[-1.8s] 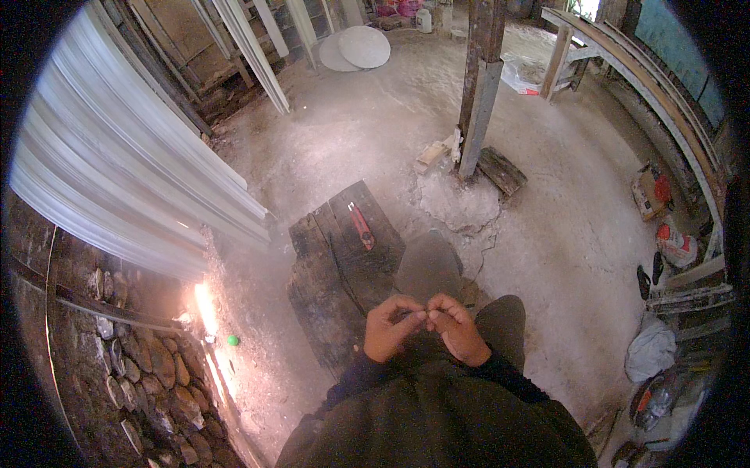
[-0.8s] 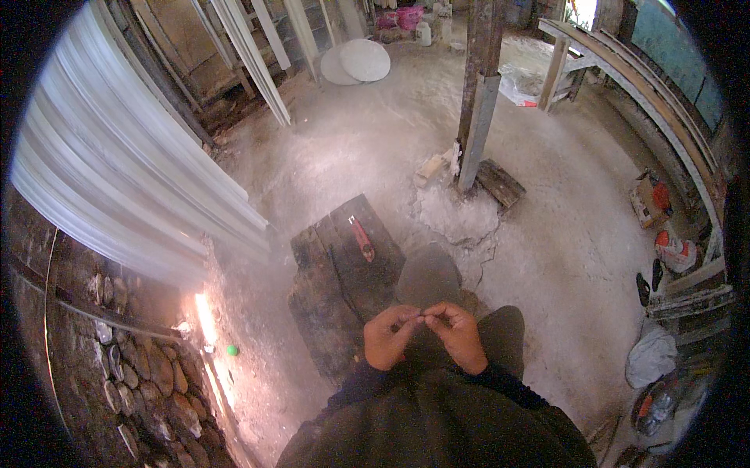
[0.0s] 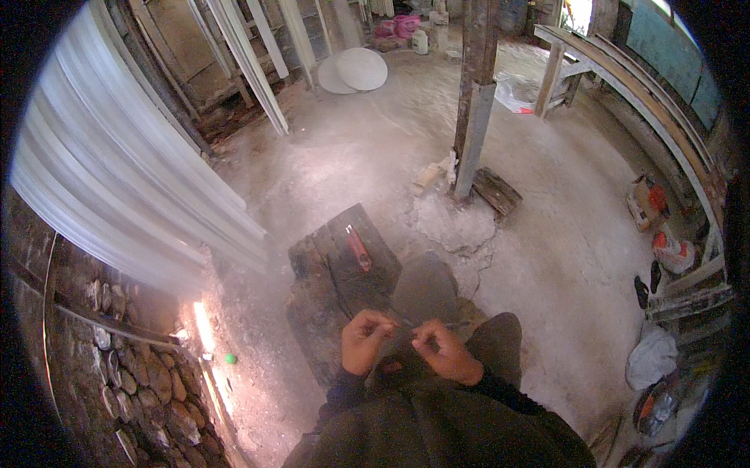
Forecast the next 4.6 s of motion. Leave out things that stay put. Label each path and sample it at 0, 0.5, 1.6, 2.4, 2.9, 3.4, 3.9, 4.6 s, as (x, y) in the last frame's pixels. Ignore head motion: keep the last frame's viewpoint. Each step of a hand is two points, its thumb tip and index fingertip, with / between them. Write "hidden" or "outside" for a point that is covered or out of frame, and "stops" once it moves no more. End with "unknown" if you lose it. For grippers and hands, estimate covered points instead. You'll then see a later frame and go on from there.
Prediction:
thin black wire: (407, 326) (427, 331) (420, 329) (413, 321) (410, 336) (441, 322) (394, 337) (445, 329)
left hand: (389, 325)/(388, 322) (421, 349)/(421, 331) (401, 320)/(395, 319) (387, 317)/(380, 314) (396, 321)/(396, 315) (428, 366)/(429, 358) (387, 316)/(381, 314) (433, 369)/(433, 362)
right hand: (414, 345)/(418, 338) (428, 331)/(430, 323) (439, 333)/(438, 327) (437, 330)/(433, 322) (425, 355)/(423, 347) (458, 307)/(456, 297) (415, 375)/(412, 367) (449, 310)/(449, 303)

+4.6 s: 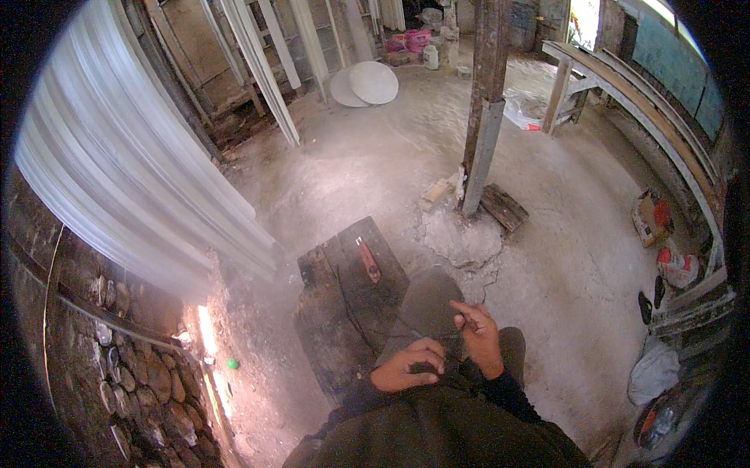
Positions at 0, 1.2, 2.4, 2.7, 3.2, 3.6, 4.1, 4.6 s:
thin black wire: (450, 339) (460, 347) (423, 339) (449, 337) (444, 343) (403, 332) (407, 326) (430, 340)
left hand: (438, 378)/(438, 371) (452, 379)/(455, 375) (405, 332)/(402, 328) (438, 361)/(440, 357) (440, 369)/(437, 365) (372, 326)/(370, 325) (364, 308)/(365, 308) (369, 316)/(365, 304)
right hand: (455, 322)/(455, 315) (459, 319)/(462, 313) (438, 355)/(443, 349) (455, 321)/(458, 321) (448, 320)/(449, 318) (421, 356)/(426, 352) (432, 345)/(435, 340) (451, 362)/(456, 350)

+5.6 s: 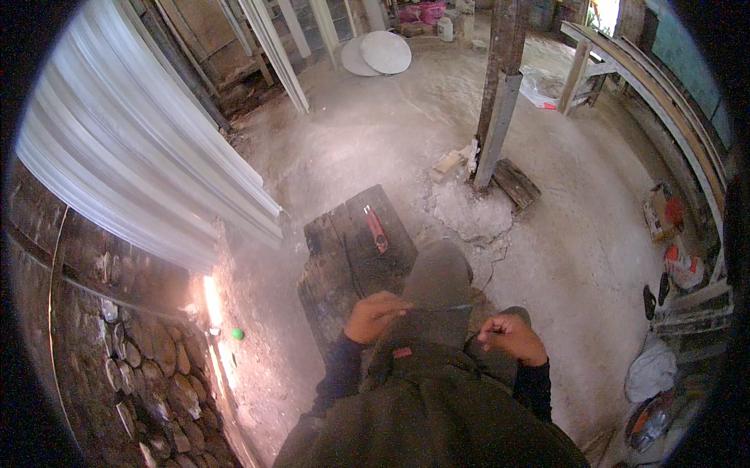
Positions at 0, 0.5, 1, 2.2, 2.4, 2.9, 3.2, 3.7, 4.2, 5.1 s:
thin black wire: (475, 336) (503, 306) (509, 278) (420, 300) (421, 300) (413, 310) (413, 308) (410, 309) (409, 321) (432, 323)
left hand: (402, 314)/(410, 305) (381, 305)/(388, 295) (388, 303)/(389, 297) (428, 318)/(428, 319) (427, 319)/(428, 319) (426, 320)/(426, 317) (425, 320)/(422, 317) (424, 321)/(422, 317) (427, 330)/(429, 326) (431, 325)/(425, 320)
right hand: (479, 340)/(483, 340) (519, 316)/(511, 313) (523, 305)/(517, 298) (437, 320)/(441, 316) (436, 322)/(439, 316) (432, 324)/(435, 320) (431, 325)/(435, 321) (427, 327)/(430, 325) (437, 321)/(440, 321) (437, 329)/(439, 328)

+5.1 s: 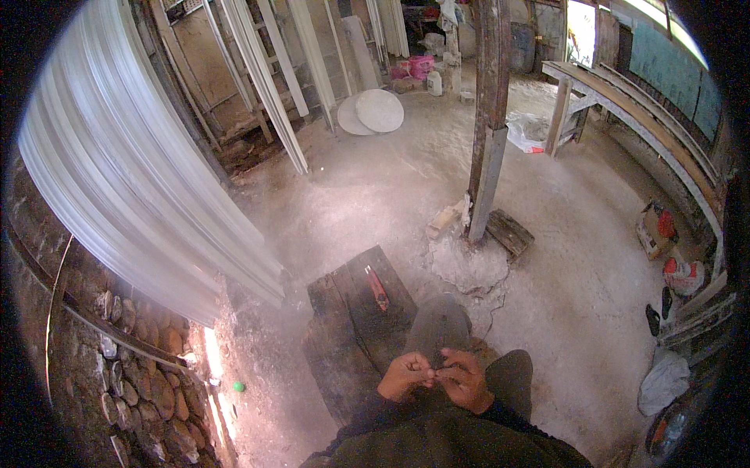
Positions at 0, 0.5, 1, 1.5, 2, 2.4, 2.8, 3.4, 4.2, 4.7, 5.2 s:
left hand: (433, 374)/(428, 370) (429, 371)/(421, 359) (430, 369)/(422, 358) (440, 378)/(441, 366) (431, 373)/(426, 358) (428, 378)/(423, 360) (430, 373)/(425, 358) (429, 371)/(426, 367) (431, 379)/(432, 374) (424, 380)/(423, 376) (413, 366)/(415, 367)
right hand: (439, 376)/(441, 375) (437, 378)/(436, 373) (438, 372)/(438, 366) (448, 362)/(447, 361) (439, 368)/(435, 366) (436, 371)/(435, 367) (436, 370)/(438, 366) (438, 376)/(436, 371) (435, 379)/(442, 373) (429, 383)/(434, 374) (431, 380)/(430, 372)

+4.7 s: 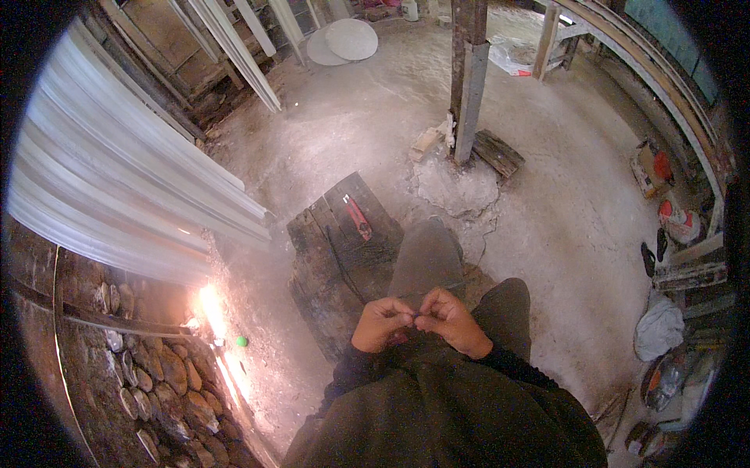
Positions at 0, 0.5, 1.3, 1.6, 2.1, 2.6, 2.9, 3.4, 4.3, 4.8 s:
thin black wire: (416, 316) (411, 312) (422, 308) (421, 305) (411, 299) (418, 310) (441, 313) (416, 317) (442, 308) (413, 306)
left hand: (411, 318)/(410, 314) (399, 302)/(401, 304) (420, 325)/(419, 292) (412, 326)/(416, 296) (393, 295)/(391, 280) (401, 304)/(399, 304) (428, 347)/(421, 343) (397, 299)/(392, 294) (428, 340)/(422, 333) (387, 301)/(382, 292)
right hand: (417, 321)/(422, 311) (419, 318)/(418, 309) (425, 309)/(425, 294) (432, 302)/(432, 297) (439, 307)/(436, 301) (435, 319)/(432, 309) (452, 295)/(451, 282) (439, 337)/(437, 331) (462, 290)/(454, 280) (437, 319)/(436, 314)

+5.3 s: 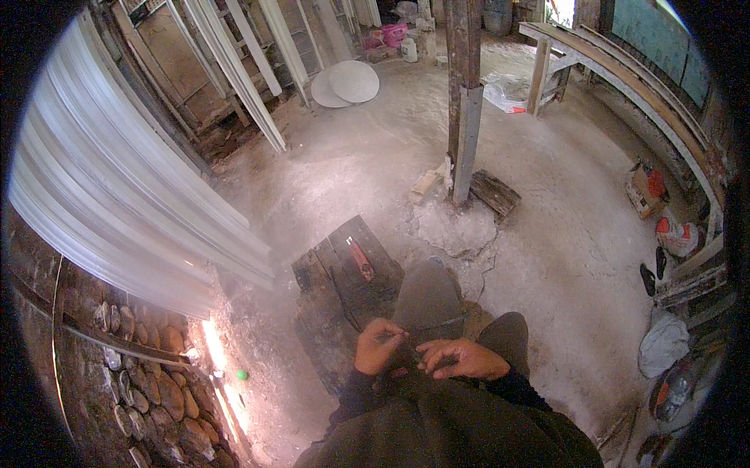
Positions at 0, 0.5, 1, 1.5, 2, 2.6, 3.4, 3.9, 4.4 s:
thin black wire: (414, 349) (444, 349) (423, 336) (408, 343) (429, 350) (453, 343) (416, 342) (441, 327) (418, 305)
left hand: (401, 338)/(398, 334) (436, 375)/(434, 367) (403, 340)/(394, 338) (395, 333)/(394, 332) (418, 359)/(419, 355) (446, 373)/(445, 365) (401, 330)/(399, 330) (434, 345)/(439, 342) (424, 337)/(415, 333)
right hand: (434, 379)/(431, 373) (447, 336)/(455, 332) (446, 338)/(443, 330) (443, 369)/(423, 366) (438, 351)/(444, 345) (462, 322)/(458, 316) (428, 370)/(420, 362) (440, 316)/(445, 311) (408, 282)/(405, 276)

